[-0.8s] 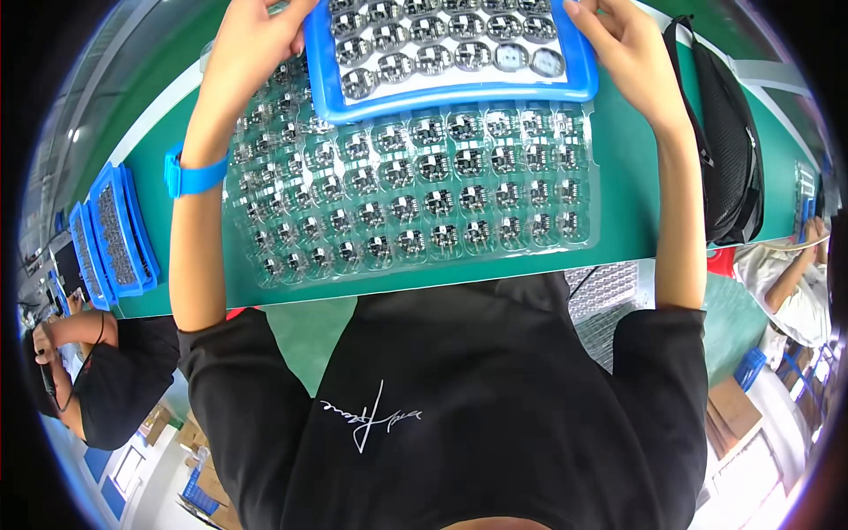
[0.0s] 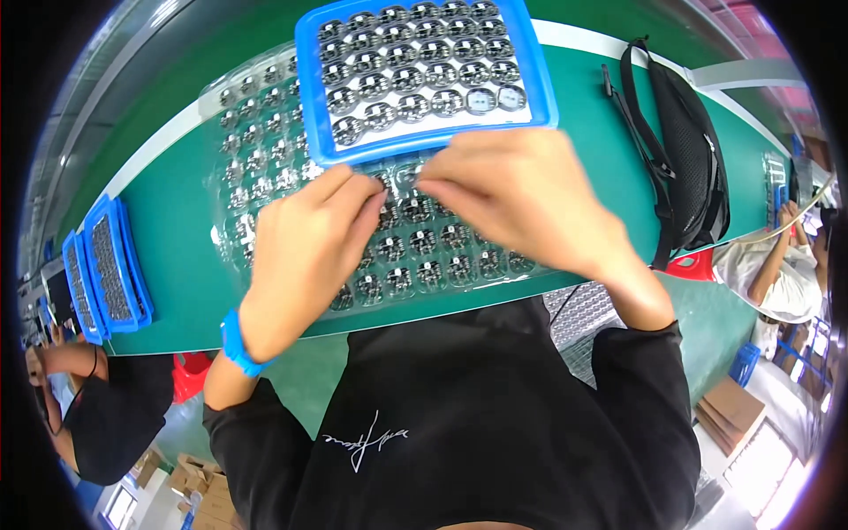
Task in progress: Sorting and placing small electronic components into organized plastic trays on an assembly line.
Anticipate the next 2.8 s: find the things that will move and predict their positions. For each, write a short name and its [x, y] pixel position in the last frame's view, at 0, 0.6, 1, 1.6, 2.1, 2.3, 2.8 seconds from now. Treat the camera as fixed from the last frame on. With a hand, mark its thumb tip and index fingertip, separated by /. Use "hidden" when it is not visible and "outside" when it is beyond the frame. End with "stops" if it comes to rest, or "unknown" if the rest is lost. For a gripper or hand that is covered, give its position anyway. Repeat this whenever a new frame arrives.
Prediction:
blue plastic tray of components: [423, 73] [423, 73] [423, 73] [429, 68] outside outside hidden
small round black electronic component: [432, 136] [482, 101] [482, 106] [475, 109] [467, 27] outside hidden
small round black electronic component: [463, 130] [508, 99] [505, 104] [508, 106] [501, 28] outside hidden
left hand: [376, 204]/[371, 198] [466, 100]/[467, 88] [479, 107]/[475, 97] [308, 40]/[295, 48] outside/[307, 16] outside unknown
right hand: [444, 179]/[444, 168] [534, 105]/[528, 94] [531, 109]/[523, 97] [537, 57]/[544, 34] outside outside outside

